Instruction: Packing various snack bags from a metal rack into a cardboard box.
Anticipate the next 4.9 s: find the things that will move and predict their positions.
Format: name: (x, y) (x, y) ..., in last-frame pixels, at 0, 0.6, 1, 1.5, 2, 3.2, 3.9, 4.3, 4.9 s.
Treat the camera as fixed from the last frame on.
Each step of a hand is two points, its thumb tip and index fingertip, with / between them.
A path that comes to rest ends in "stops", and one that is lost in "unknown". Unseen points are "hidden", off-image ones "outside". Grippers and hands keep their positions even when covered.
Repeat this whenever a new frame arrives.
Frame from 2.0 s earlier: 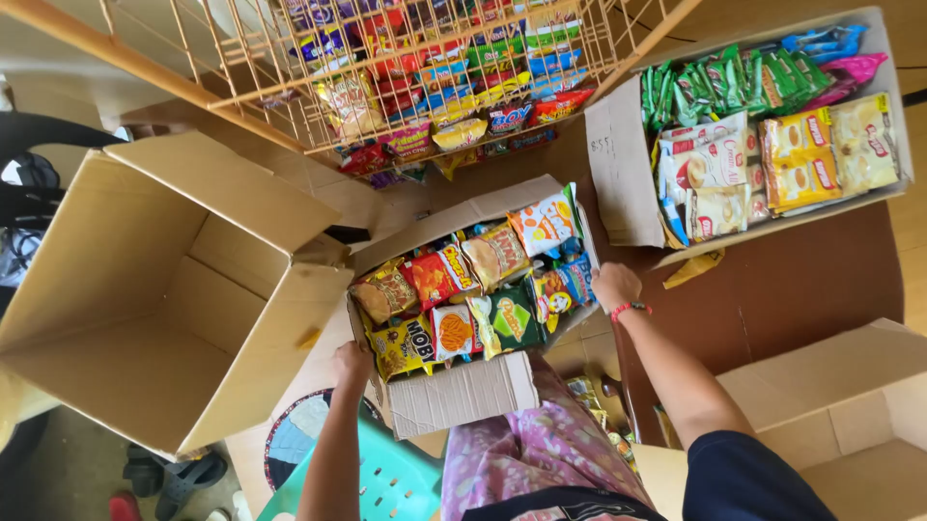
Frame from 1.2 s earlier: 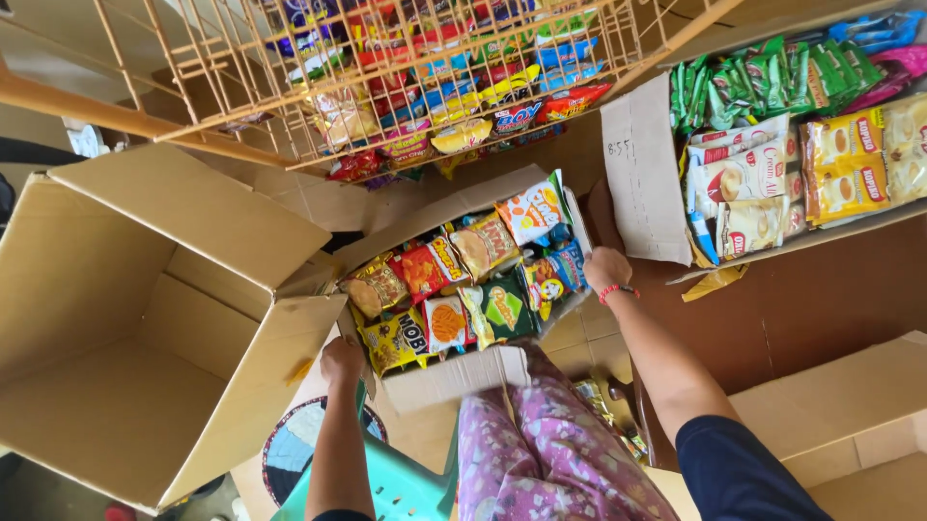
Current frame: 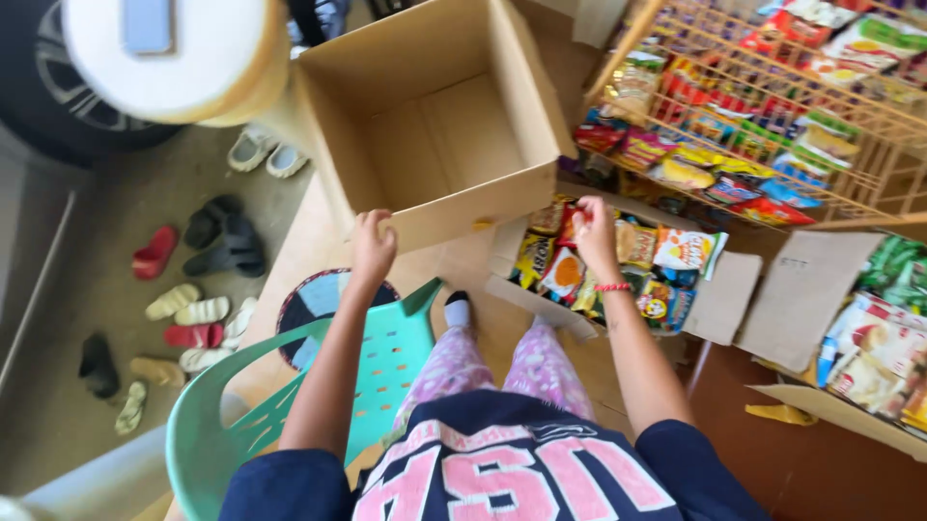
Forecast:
large square empty cardboard box: (427, 127) (419, 119) (408, 121) (400, 132) (403, 137) (534, 250) (497, 277) (591, 291) (595, 284)
left hand: (388, 228)/(387, 217) (398, 244)/(394, 220) (385, 247)/(386, 234) (341, 215)/(337, 209) (337, 210)/(326, 213) (424, 332)/(424, 336) (404, 276)/(384, 220) (492, 184)/(514, 151) (529, 171)/(554, 129)
right hand: (577, 214)/(582, 204) (521, 203)/(525, 176) (519, 200)/(517, 183) (515, 192)/(521, 180) (497, 190)/(510, 193) (691, 285)/(744, 293) (631, 321)/(631, 313) (715, 404)/(724, 405) (703, 401)/(716, 404)

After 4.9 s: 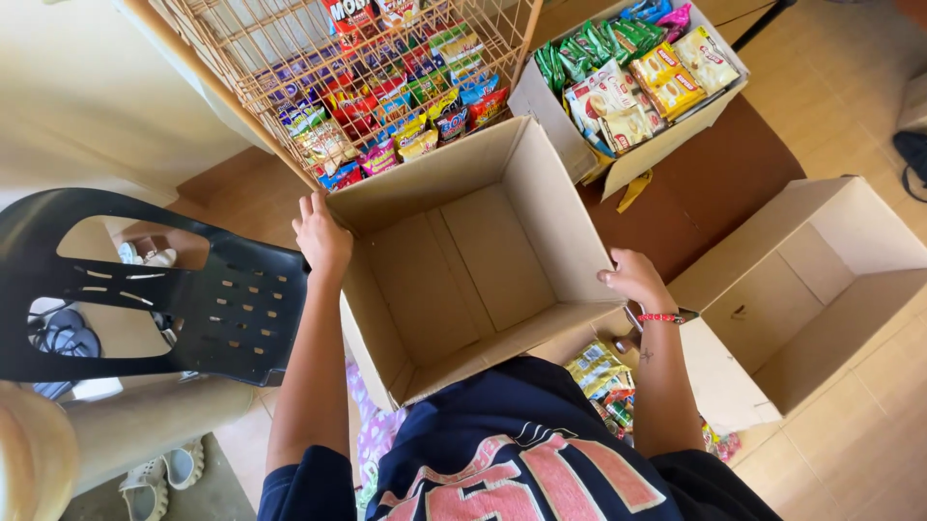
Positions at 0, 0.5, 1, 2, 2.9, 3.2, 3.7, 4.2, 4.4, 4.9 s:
large square empty cardboard box: (463, 263) (460, 270) (470, 261) (467, 248) (466, 277) (464, 267) (457, 269) (468, 266) (477, 258) (505, 277)
left hand: (338, 233)/(324, 192) (339, 241)/(323, 207) (356, 224)/(338, 191) (366, 201)/(352, 162) (356, 261)/(343, 226) (355, 244)/(340, 212) (349, 250)/(332, 219) (350, 248)/(339, 214) (353, 229)/(349, 204) (399, 222)/(388, 214)
right hand: (599, 277)/(610, 270) (591, 267)/(600, 258) (593, 278)/(598, 267) (588, 292)/(595, 282) (593, 297)/(591, 281) (589, 292)/(587, 275) (582, 290)/(581, 277) (591, 295)/(592, 283) (605, 310)/(603, 290) (632, 343)/(639, 310)

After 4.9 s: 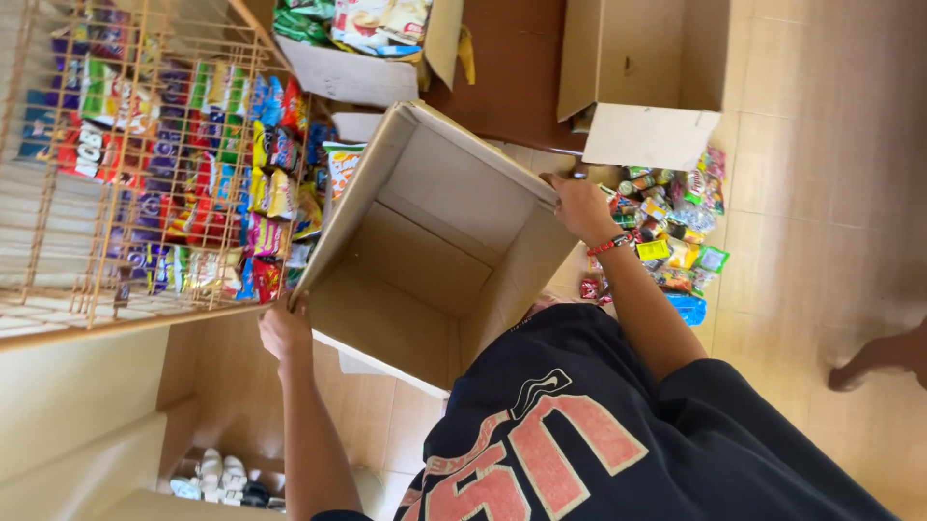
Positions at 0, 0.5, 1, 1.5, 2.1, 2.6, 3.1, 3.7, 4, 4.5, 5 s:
large square empty cardboard box: (427, 249) (424, 245) (452, 277) (468, 281) (472, 233) (551, 218) (566, 191) (563, 138) (570, 107) stops
long narrow empty cardboard box: (647, 65) (647, 65) (647, 65) outside outside outside outside outside outside outside hidden
left hand: (306, 294)/(291, 296) (309, 291)/(299, 288) (369, 324)/(361, 302) (411, 199)/(418, 178) (420, 123)/(425, 95) (535, 7)/outside (556, 25)/(558, 3) (421, 337)/(422, 333) (422, 359)/(420, 353) (410, 376)/(412, 376) (395, 392)/(403, 387)
right hand: (561, 201)/(543, 172) (553, 175)/(532, 151) (543, 121)/(555, 103) (602, 142)/(605, 113) (664, 79)/(659, 62) (720, 91)/(683, 120) (703, 142)/(697, 132) (658, 111)/(689, 74) (589, 107)/(592, 74) (389, 166)/(374, 152) (394, 149)/(384, 126)

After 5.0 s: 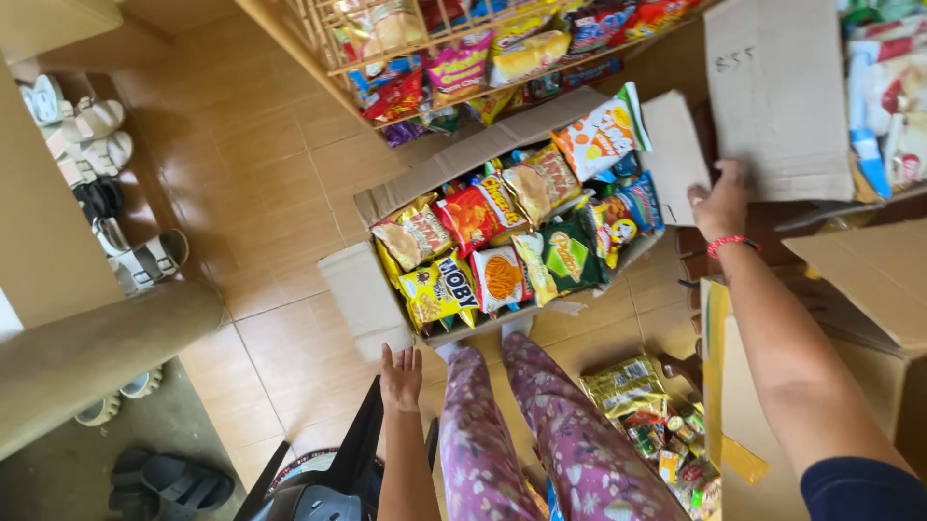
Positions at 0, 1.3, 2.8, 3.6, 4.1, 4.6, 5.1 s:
cardboard box filled with chip bags: (510, 224) (373, 244) (329, 192) (342, 205) (350, 98) (354, 139) (290, 119)
left hand: (383, 347)/(393, 342) (333, 269)/(335, 249) (343, 321)/(349, 322) (344, 328)/(367, 337) (375, 271)/(386, 278) (364, 291)/(373, 283) (359, 226)/(372, 222)
right hand: (688, 189)/(718, 159) (469, 332)/(462, 337) (336, 16)/(371, 13) (345, 62)/(332, 53) (378, 135)/(359, 116) (446, 272)/(431, 262) (458, 225)/(450, 225)

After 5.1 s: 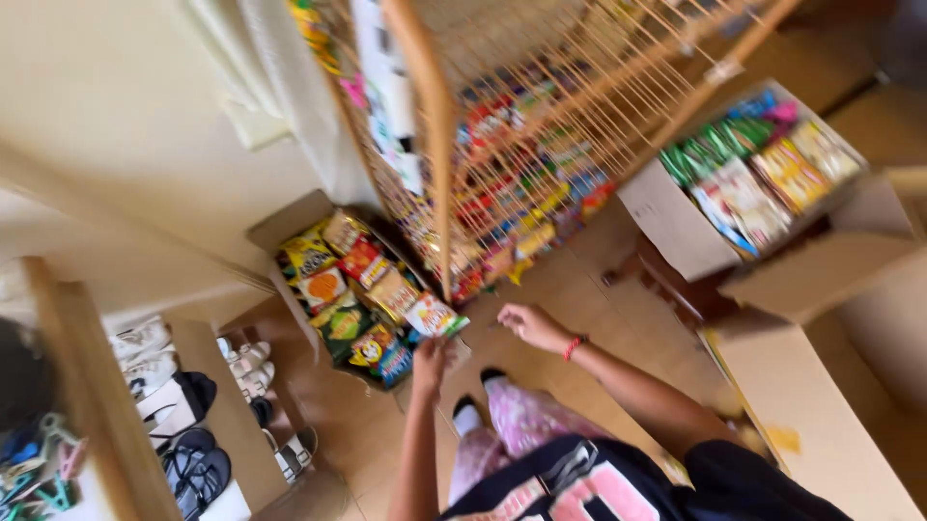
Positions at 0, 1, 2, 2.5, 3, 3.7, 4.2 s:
large square empty cardboard box: (840, 369) (840, 369) (803, 400) (742, 415) (710, 419) (665, 400) (681, 381)
left hand: (442, 341)/(448, 338) (556, 289)/(564, 281) (684, 342)/(687, 330) (604, 349)/(612, 331) (578, 359)/(578, 341) (570, 350)/(566, 349) (602, 340)/(611, 332)
right hand: (506, 322)/(501, 324) (661, 294)/(654, 276) (847, 515)/outside outside outside (674, 488)/(693, 484) (647, 464)/(671, 471)

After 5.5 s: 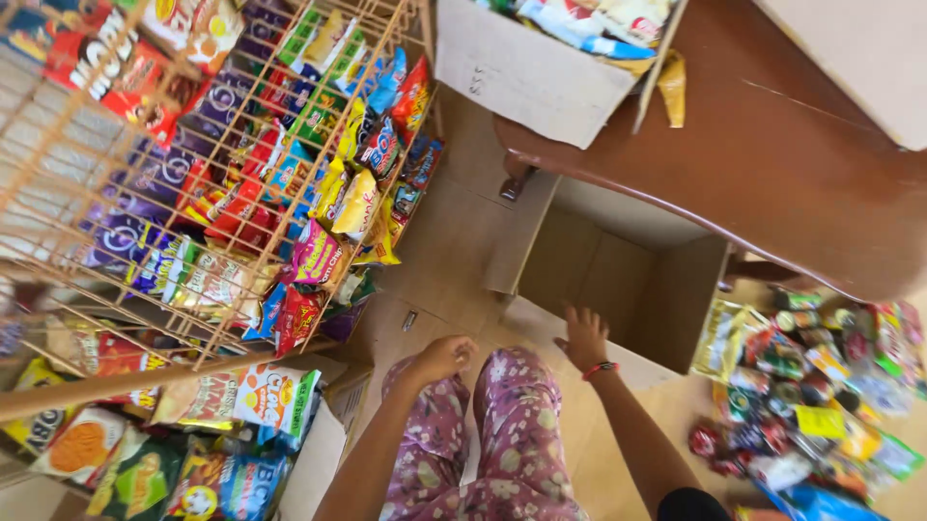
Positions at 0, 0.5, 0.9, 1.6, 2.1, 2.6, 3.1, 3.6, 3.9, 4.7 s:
large square empty cardboard box: (620, 275) (641, 257) (585, 257) stops
red Moby chocolate snack bag: (116, 69) (116, 69) (116, 69) (116, 69) (116, 69) (68, 103) (99, 103) (125, 102) (134, 103) (449, 215)
green and white Clover chips bag: (196, 22) (196, 22) (196, 22) (196, 22) (196, 22) (196, 22) (196, 22) outside outside (543, 150)
left hand: (465, 362)/(472, 356) (481, 312)/(489, 304) (487, 247)/(497, 235) (355, 144)/(369, 130) (161, 120)/(144, 97) (128, 97)/(100, 83) (188, 91)/(15, 61) (203, 98)/(137, 85) (221, 111)/(164, 101) (457, 206)/(469, 164)
right hand: (555, 340)/(567, 303) (588, 301)/(600, 300) (568, 231)/(576, 204) (362, 114)/(333, 98) (174, 85)/(135, 66) (132, 90)/(63, 12) (203, 100)/(147, 38) outside outside (549, 164)/(552, 141)

